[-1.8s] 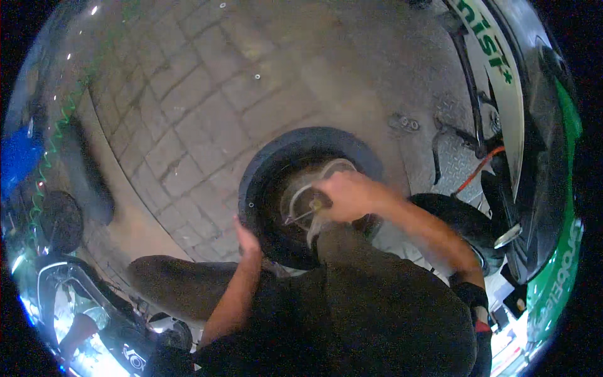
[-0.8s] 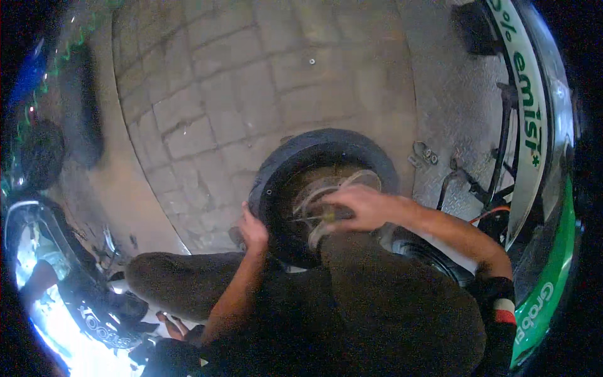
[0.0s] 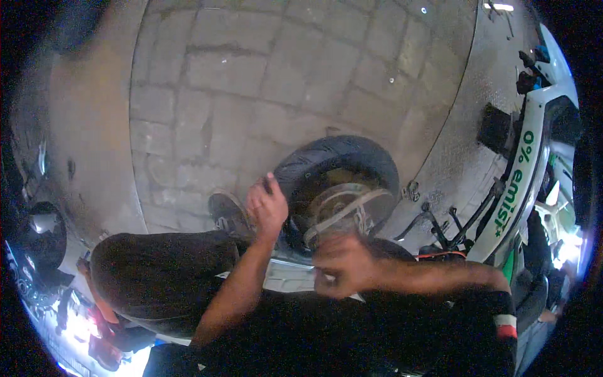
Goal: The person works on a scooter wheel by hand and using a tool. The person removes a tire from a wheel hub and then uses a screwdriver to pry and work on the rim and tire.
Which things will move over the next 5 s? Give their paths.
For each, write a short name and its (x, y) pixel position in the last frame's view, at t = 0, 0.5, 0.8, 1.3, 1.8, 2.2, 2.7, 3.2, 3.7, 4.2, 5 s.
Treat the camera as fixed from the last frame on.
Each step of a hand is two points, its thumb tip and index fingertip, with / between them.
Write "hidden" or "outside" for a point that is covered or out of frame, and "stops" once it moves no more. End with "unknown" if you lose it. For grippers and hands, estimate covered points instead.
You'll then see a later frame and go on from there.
scooter wheel with black tire and brake disc: (334, 200) (333, 197) (330, 198) (330, 198) (334, 195) (382, 184) (347, 204) (342, 199) (328, 173) (335, 184) (355, 217)
screwdriver with yellow and black handle: (312, 251) (318, 261) (314, 255) (296, 261) (206, 183) (271, 136) (487, 316) (385, 353) (298, 255) stops
flat steel tire lever: (288, 265) (288, 265) (288, 265) (288, 265) (288, 265) (288, 265) (288, 265) (288, 265) (288, 265) (302, 264) (350, 263)
left hand: (271, 177)/(262, 180) (273, 180)/(264, 176) (268, 183)/(261, 174) (265, 183)/(259, 168) (259, 169)/(251, 166) (265, 169)/(253, 163) (368, 137)/(347, 98) (365, 120)/(355, 91) (359, 97)/(340, 76) (365, 125)/(340, 91) (304, 202)/(351, 187)
right hand: (316, 281)/(323, 272) (279, 297)/(284, 285) (260, 296)/(269, 281) (226, 301)/(235, 285) (198, 187)/(209, 179) (234, 124)/(258, 100) (500, 311)/(511, 294) (378, 339)/(376, 332) (274, 262)/(272, 260) (293, 259)/(295, 265) (349, 272)/(349, 265)

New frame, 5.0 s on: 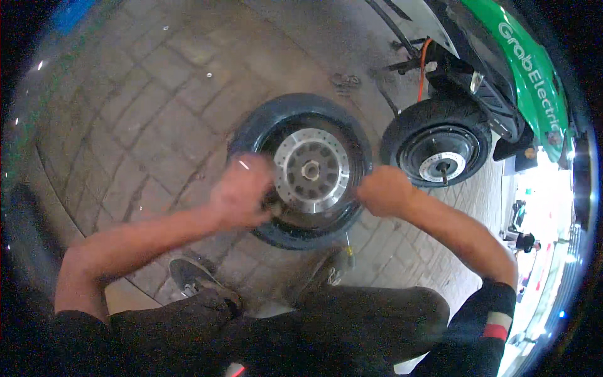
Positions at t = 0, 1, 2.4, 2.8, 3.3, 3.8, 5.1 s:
scooter wheel with black tire and brake disc: (306, 171) (307, 173) (309, 155) (316, 136) (311, 137) (314, 138) (313, 133)
flat steel tire lever: (354, 195) (337, 209) (308, 245) (311, 217) (312, 213) (311, 221) (323, 216)
left hand: (268, 211)/(271, 165) (275, 237)/(287, 220) (300, 83)/(284, 75) (312, 70)/(298, 58) (305, 71)/(288, 56) (304, 71)/(287, 59) (313, 67)/(293, 53)
right hand: (369, 200)/(365, 195) (353, 194)/(346, 191) (320, 255)/(331, 252) (318, 238)/(333, 229) (329, 223)/(342, 227) (335, 217)/(337, 215) (322, 237)/(320, 239)

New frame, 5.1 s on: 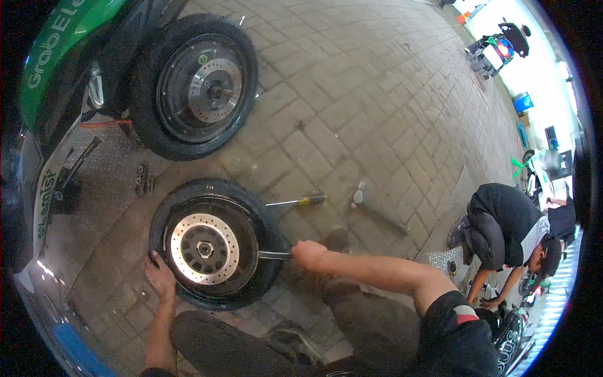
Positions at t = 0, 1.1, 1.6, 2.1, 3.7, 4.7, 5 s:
scooter wheel with black tire and brake disc: (209, 247) (213, 248) (215, 250) (211, 249) (224, 241) (239, 249) (256, 255)
screwdriver with yellow and black handle: (298, 201) (298, 201) (289, 182) (247, 132) hidden (106, 253) (224, 276)
left hand: (155, 253)/(145, 258) (156, 254)/(146, 254) (158, 258)/(149, 260) (167, 257)/(148, 255) (212, 306)/(201, 310) (226, 303)/(217, 305) (249, 301)/(238, 303)
right hand: (300, 259)/(302, 258) (319, 199)/(313, 187) (322, 184)/(310, 175) (308, 111)/(290, 105) (206, 360)/(207, 353) (91, 244)/(97, 247) (247, 254)/(243, 241)

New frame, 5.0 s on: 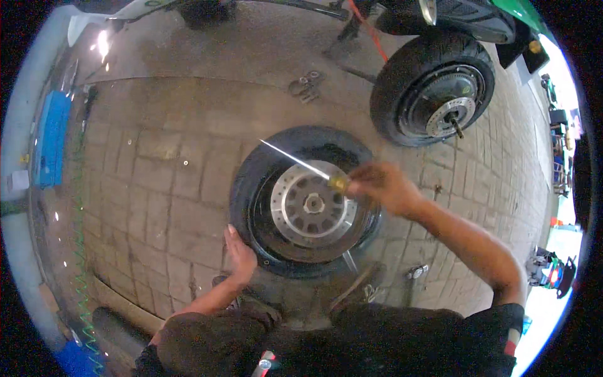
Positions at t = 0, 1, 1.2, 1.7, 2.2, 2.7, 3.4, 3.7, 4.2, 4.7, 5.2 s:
scooter wheel with black tire and brake disc: (311, 202) (309, 202) (311, 203) (313, 199) (300, 203) (292, 217) (318, 201) (313, 191) (322, 205) (302, 211) (299, 211)
screwdriver with yellow and black handle: (325, 176) (307, 223) (309, 224) (203, 159) (150, 163) (154, 185) (160, 208) (220, 190) (333, 157) (344, 205) (301, 200)
left hand: (244, 237)/(230, 225) (239, 243)/(226, 226) (239, 243)/(224, 229) (238, 236)/(228, 228) (224, 228)/(223, 223) (225, 237)/(219, 238) (245, 235)/(235, 238) (245, 229)/(236, 229) (249, 231)/(243, 236) (221, 240)/(215, 237) (220, 238)/(213, 236)
right hand: (353, 189)/(353, 171) (317, 228)/(316, 215) (334, 250)/(325, 219) (192, 160)/(207, 167) (165, 168)/(171, 161) (151, 165)/(151, 168) (142, 217)/(149, 195) (169, 163)/(190, 147) (365, 169)/(351, 145) (361, 228)/(360, 208) (319, 227)/(313, 201)

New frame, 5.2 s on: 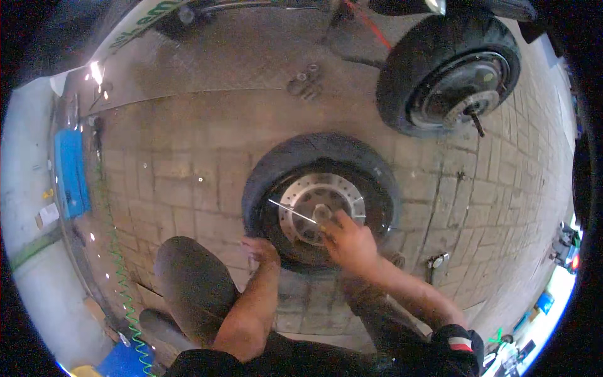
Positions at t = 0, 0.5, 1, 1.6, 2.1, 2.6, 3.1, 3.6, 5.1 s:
scooter wheel with black tire and brake disc: (321, 207) (327, 209) (307, 199) (320, 214) (325, 210) (322, 208) (329, 201) (315, 196) (321, 197)
screwdriver with yellow and black handle: (315, 222) (246, 254) (204, 203) (230, 92) (357, 220) (324, 214) (226, 149) hidden (234, 131)
left hand: (253, 240)/(246, 238) (254, 239)/(246, 238) (242, 209)/(237, 211) (235, 192)/(236, 199) (236, 193)/(237, 202) (234, 193)/(232, 199) (247, 187)/(231, 188) (232, 181)/(227, 188) (229, 179)/(224, 190)
right hand: (331, 243)/(325, 222) (229, 242)/(231, 240) (148, 205)/(153, 201) (222, 82)/(248, 80) (380, 242)/(381, 227) (332, 244)/(333, 236) (218, 144)/(231, 151) (210, 95)/(222, 87) (186, 99)/(194, 93)

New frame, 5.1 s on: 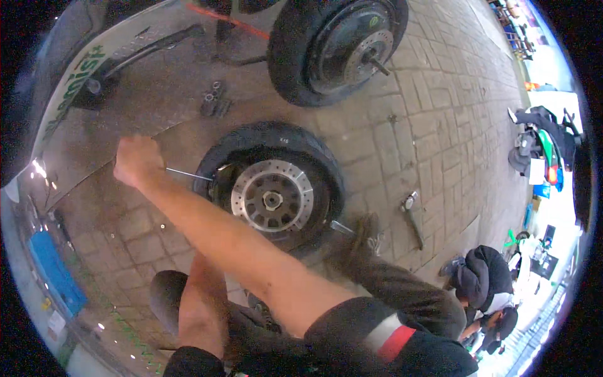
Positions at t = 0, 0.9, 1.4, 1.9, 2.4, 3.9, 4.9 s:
scooter wheel with black tire and brake disc: (271, 194) (275, 189) (273, 202) (276, 198) (282, 200) (277, 197) (277, 198)
screwdriver with yellow and black handle: (171, 171) (187, 184) (192, 176) (180, 143) (143, 143) (299, 196) (251, 172)
left hand: (188, 213)/(189, 225) (200, 190)/(200, 207) (197, 194)/(200, 205) (195, 193)/(197, 204) (203, 201)/(201, 209) (191, 199)/(193, 210) (191, 199)/(196, 209)
right hand: (125, 161)/(129, 153) (135, 198)/(141, 185) (192, 187)/(210, 169) (159, 136)/(175, 110) (133, 140)/(154, 114) (311, 210)/(310, 195) (275, 196)/(287, 197)

